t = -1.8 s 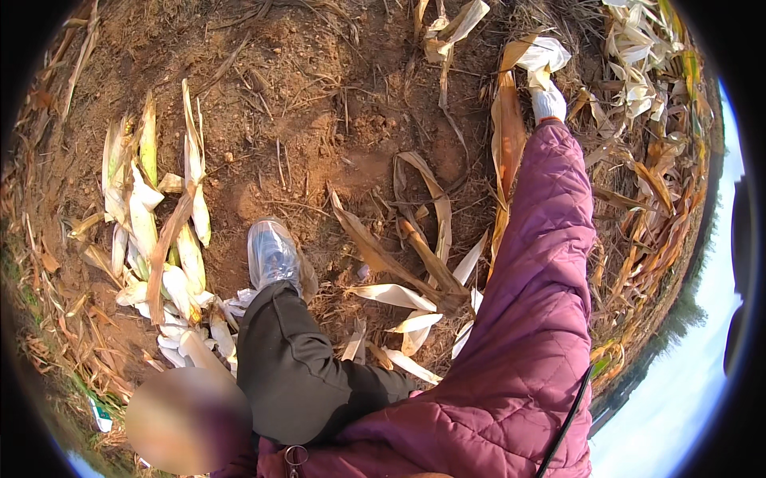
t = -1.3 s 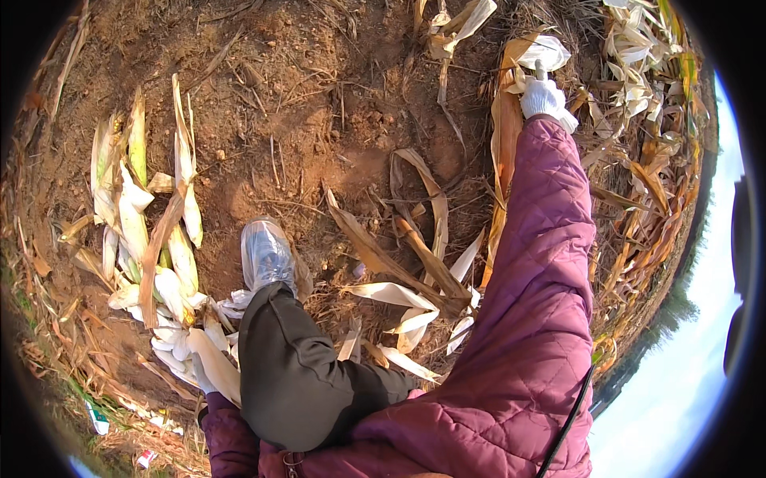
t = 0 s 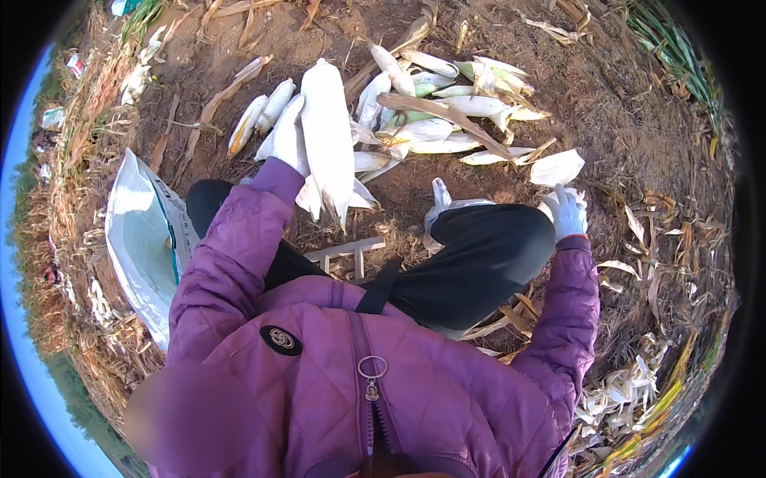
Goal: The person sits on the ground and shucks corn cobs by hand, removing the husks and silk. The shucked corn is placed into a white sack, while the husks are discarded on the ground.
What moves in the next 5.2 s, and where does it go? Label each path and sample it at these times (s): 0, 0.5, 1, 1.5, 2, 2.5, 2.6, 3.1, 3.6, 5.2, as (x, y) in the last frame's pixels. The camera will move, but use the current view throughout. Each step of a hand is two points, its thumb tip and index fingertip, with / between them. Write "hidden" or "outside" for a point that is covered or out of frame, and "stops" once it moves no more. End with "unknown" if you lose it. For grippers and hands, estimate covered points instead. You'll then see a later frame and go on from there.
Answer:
large ear of corn: (328, 137) (271, 93) (259, 109) (248, 105) (262, 116) (267, 115) (253, 113) (258, 110) (268, 116) (284, 105)
white cupped corn husk: (557, 170) (536, 179) stops
left hand: (301, 97)/(323, 88) (253, 83)/(272, 77) (233, 87)/(253, 83) (219, 87)/(240, 75) (233, 87)/(257, 81) (237, 93)/(250, 88) (238, 93)/(251, 89) (245, 92)/(255, 89) (259, 91)/(270, 89) (265, 116)/(290, 84)
right hand: (554, 214)/(550, 195) (286, 143)/(309, 84) (271, 122)/(289, 114) (266, 106)/(284, 106) (268, 100)/(277, 106) (267, 137)/(269, 104) (266, 134)/(265, 108) (276, 116)/(278, 108) (278, 112)/(288, 116) (312, 97)/(313, 102)

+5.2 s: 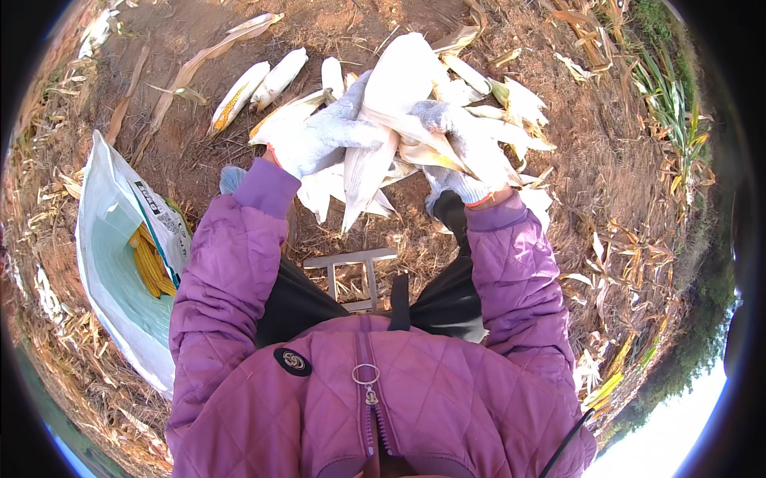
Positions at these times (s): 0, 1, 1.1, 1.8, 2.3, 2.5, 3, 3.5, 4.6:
large ear of corn: (385, 114) (372, 174) (365, 175) (392, 201) (406, 191) (367, 148) (344, 76) (325, 81) (365, 143)
long white corn husk bunch: (425, 137) (488, 44) (463, 29) (493, 25) (593, 164) (582, 207) (538, 201) stops
left hand: (384, 134)/(389, 84) (329, 237)/(348, 141) (334, 243)/(347, 138) (400, 215)/(393, 182) (398, 153)/(437, 148) (342, 106)/(405, 105) (313, 61)/(344, 51) (286, 44)/(309, 34) (354, 104)/(369, 100)
right hand: (427, 119)/(416, 119) (547, 92)/(536, 78) (520, 94)/(507, 71) (523, 82)/(493, 83) (616, 173)/(621, 154) (623, 196)/(621, 178) (435, 117)/(423, 85) (378, 127)/(389, 88) (433, 99)/(438, 58)

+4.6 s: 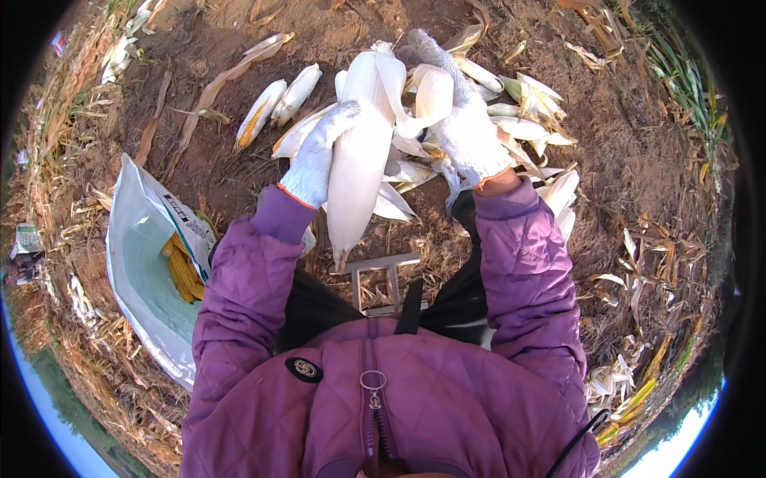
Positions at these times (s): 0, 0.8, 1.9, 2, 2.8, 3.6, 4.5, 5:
large ear of corn: (361, 149) (390, 177) (305, 107) (305, 111) (300, 99) (310, 107) (314, 64) (296, 94)
pale corn husk leaf: (421, 96) (516, 51) hidden hidden hidden hidden hidden hidden
left hand: (345, 113)/(364, 108) (375, 156)/(391, 146) (277, 84)/(294, 68) (271, 83)/(290, 69) (262, 74)/(297, 66) (261, 76)/(302, 67) (253, 75)/(290, 55) (266, 85)/(283, 63)
right hand: (413, 99)/(412, 59) (505, 46)/(503, 64) (352, 148)/(356, 112) (361, 135)/(356, 115) (350, 151)/(361, 110) (385, 121)/(380, 105) (384, 115)/(361, 101) (356, 141)/(354, 126)

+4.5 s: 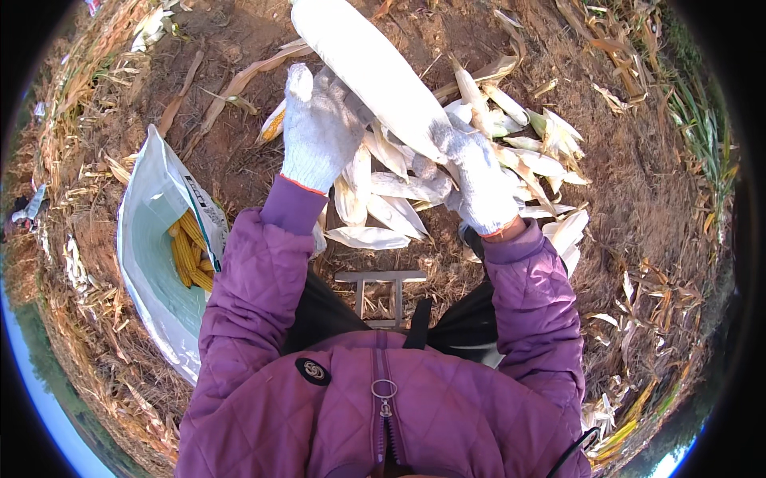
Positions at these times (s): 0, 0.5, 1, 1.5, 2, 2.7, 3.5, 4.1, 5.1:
large ear of corn: (373, 74) (348, 99) (360, 104) (374, 115) (375, 110) (351, 109) (346, 105) (359, 123) (369, 135)
left hand: (307, 71)/(344, 59) (319, 84)/(337, 65) (345, 86)/(349, 63) (363, 95)/(356, 71) (361, 94)/(363, 77) (325, 78)/(340, 70) (325, 80)/(338, 69) (335, 82)/(345, 75) (341, 83)/(360, 77)
right hand: (436, 138)/(410, 118) (403, 158)/(397, 142) (412, 160)/(412, 155) (411, 155)/(412, 159) (427, 153)/(421, 150) (388, 179)/(406, 133) (403, 160)/(408, 137) (420, 141)/(423, 134) (404, 157)/(407, 141)

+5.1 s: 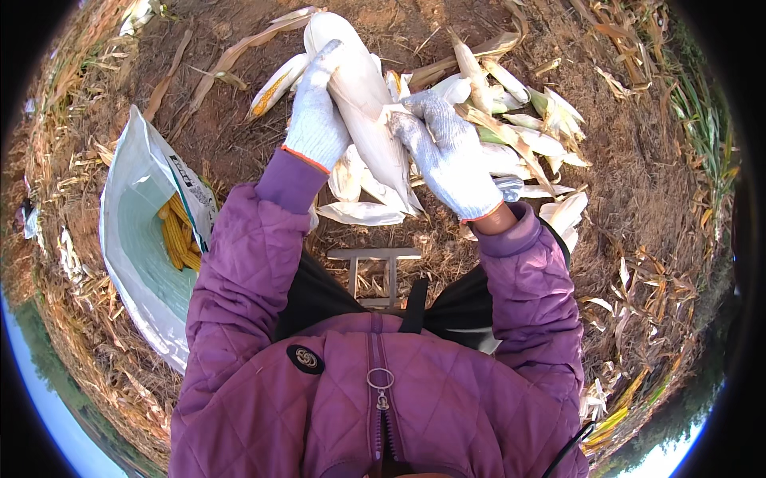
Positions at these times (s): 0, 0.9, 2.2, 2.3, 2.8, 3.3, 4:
large ear of corn: (363, 105) (369, 122) (367, 116) (378, 123) (386, 152) (403, 158) (427, 168)
fanned cream corn husk bunch: hidden (404, 111) (416, 114) (427, 125) (408, 154) (426, 116) (496, 82)
left hand: (333, 50)/(353, 46) (347, 56)/(373, 58) (350, 65)/(382, 69) (362, 72)/(391, 76) (378, 105)/(412, 104) (399, 105)/(417, 106) (426, 142)/(445, 139)
right hand: (401, 128)/(404, 111) (421, 116)/(413, 102) (426, 150)/(429, 88) (413, 153)/(424, 83) (390, 156)/(397, 83) (412, 132)/(397, 104) (479, 99)/(462, 78)

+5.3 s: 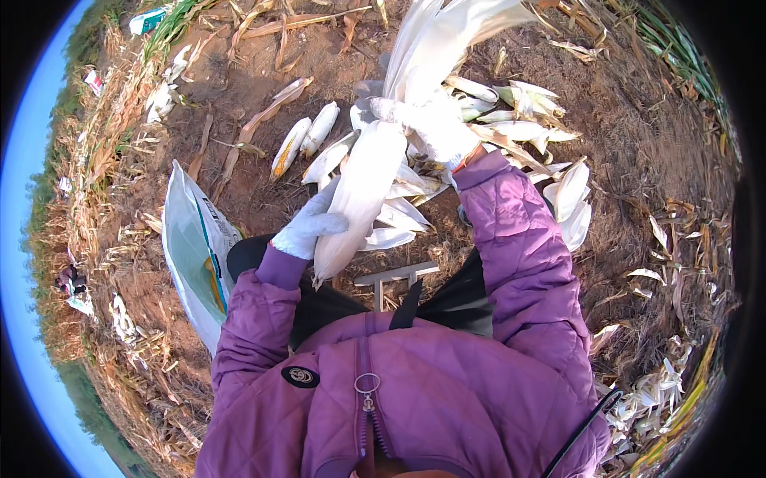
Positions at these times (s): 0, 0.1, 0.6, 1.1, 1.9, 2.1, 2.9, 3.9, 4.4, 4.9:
large ear of corn: (361, 194) (377, 196) (405, 175) (307, 131) (302, 113) (315, 111) (318, 121) (305, 135) (308, 135) (331, 150)
fanned cream corn husk bunch: (440, 42) (435, 50) (476, 55) (497, 43) (469, 139) (469, 139) (469, 139) (469, 139) (469, 139) hidden
narrow corn husk strip: hidden hidden hidden (397, 120) (341, 226) stops
inner husk leaf with silk: hidden hidden hidden hidden hidden hidden (333, 103) (322, 125) (323, 123) (406, 51)
left hand: (348, 214)/(358, 175) (371, 213)/(375, 181) (359, 160)/(411, 158) (264, 114)/(283, 94) (272, 105)/(291, 86) (288, 101)/(308, 87) (285, 99)/(298, 89) (276, 106)/(301, 96) (275, 105)/(295, 94) (320, 119)/(349, 120)
right hand: (376, 109)/(370, 95) (385, 85)/(377, 91) (454, 47)/(439, 60) (519, 37)/(505, 45) (346, 134)/(352, 122) (329, 154)/(341, 126) (353, 116)/(354, 110) (379, 184)/(375, 172) (348, 165)/(349, 162) (448, 41)/(437, 45)

